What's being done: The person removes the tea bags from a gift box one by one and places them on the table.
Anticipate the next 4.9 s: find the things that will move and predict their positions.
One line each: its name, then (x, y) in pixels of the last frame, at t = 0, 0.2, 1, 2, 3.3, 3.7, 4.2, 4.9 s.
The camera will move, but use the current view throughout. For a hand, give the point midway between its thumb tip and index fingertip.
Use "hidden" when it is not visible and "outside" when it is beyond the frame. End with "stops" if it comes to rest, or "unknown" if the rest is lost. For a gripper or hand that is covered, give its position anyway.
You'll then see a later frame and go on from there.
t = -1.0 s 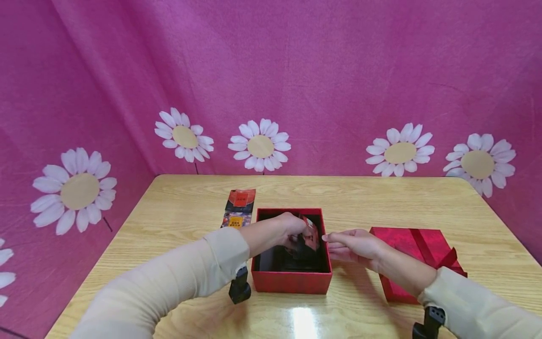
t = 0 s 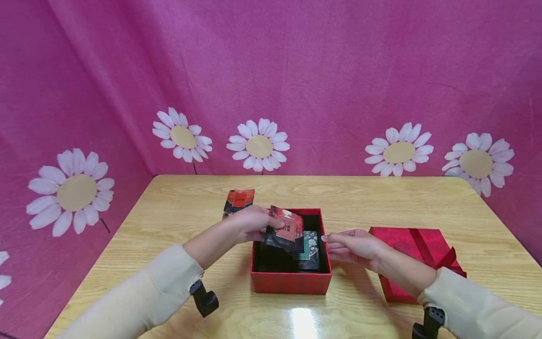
tea bag with pink label: (285, 230) (278, 227) (227, 227) (228, 258) (232, 262) stops
left hand: (286, 221) (276, 218) (227, 222) (223, 257) (256, 209) (286, 216) (293, 225) (295, 229)

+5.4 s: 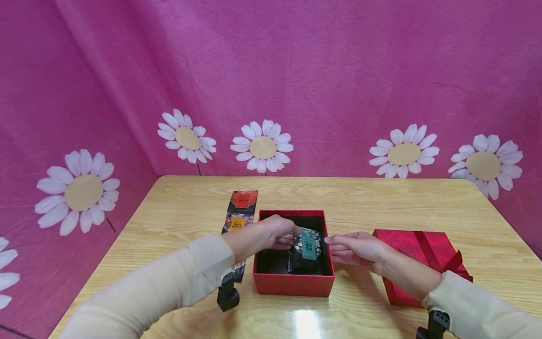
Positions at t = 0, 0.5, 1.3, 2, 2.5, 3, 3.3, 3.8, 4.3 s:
tea bag with teal label: (307, 249) (310, 244) (307, 239) (301, 236) (274, 204) (234, 189) (218, 185) (204, 184) (208, 196)
left hand: (302, 229) (310, 242) (306, 232) (301, 225) (274, 197) (235, 184) (214, 182) (204, 186) (206, 195)

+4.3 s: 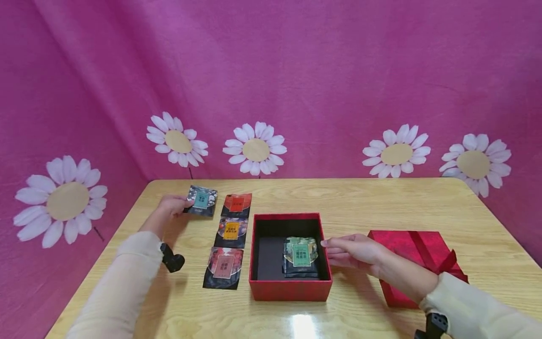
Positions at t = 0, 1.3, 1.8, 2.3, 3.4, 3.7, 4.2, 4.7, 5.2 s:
tea bag with light green label: (301, 257) (301, 257) (301, 257) (301, 257) (301, 257) (301, 257) (306, 252) (309, 247) (302, 244)
left hand: (198, 199) (199, 196) (222, 183) (262, 192) (295, 235) (294, 234) (304, 234) (309, 234) (299, 229)

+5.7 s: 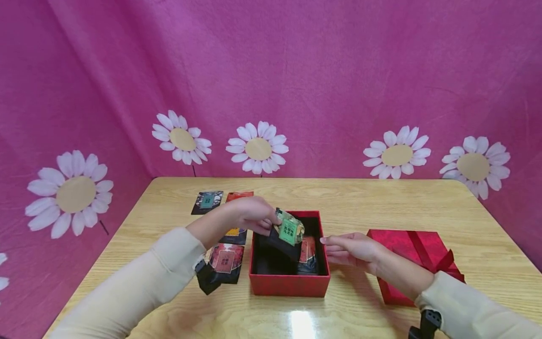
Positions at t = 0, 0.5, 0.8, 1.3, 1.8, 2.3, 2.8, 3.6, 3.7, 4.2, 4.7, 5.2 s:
tea bag with light green label: (287, 234) (262, 226) (246, 224) (225, 212) (205, 210) (199, 224) (201, 228) stops
left hand: (283, 220) (258, 216) (243, 216) (220, 203) (203, 208) (199, 220) (195, 225) (197, 222) (198, 219) (216, 206) (244, 202) (280, 205)

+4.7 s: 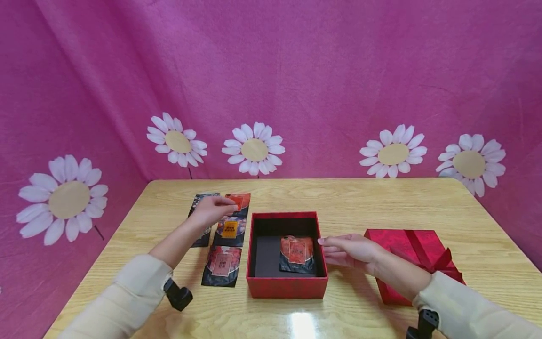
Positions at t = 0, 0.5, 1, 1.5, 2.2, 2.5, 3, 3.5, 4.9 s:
tea bag with orange-red label: (297, 254) (297, 254) (297, 254) (298, 254) (303, 250) (300, 248) (297, 250) (277, 229) hidden
left hand: (241, 204) (277, 206) (295, 226) (296, 238) (301, 233) (295, 233) (291, 234) (270, 216) unknown

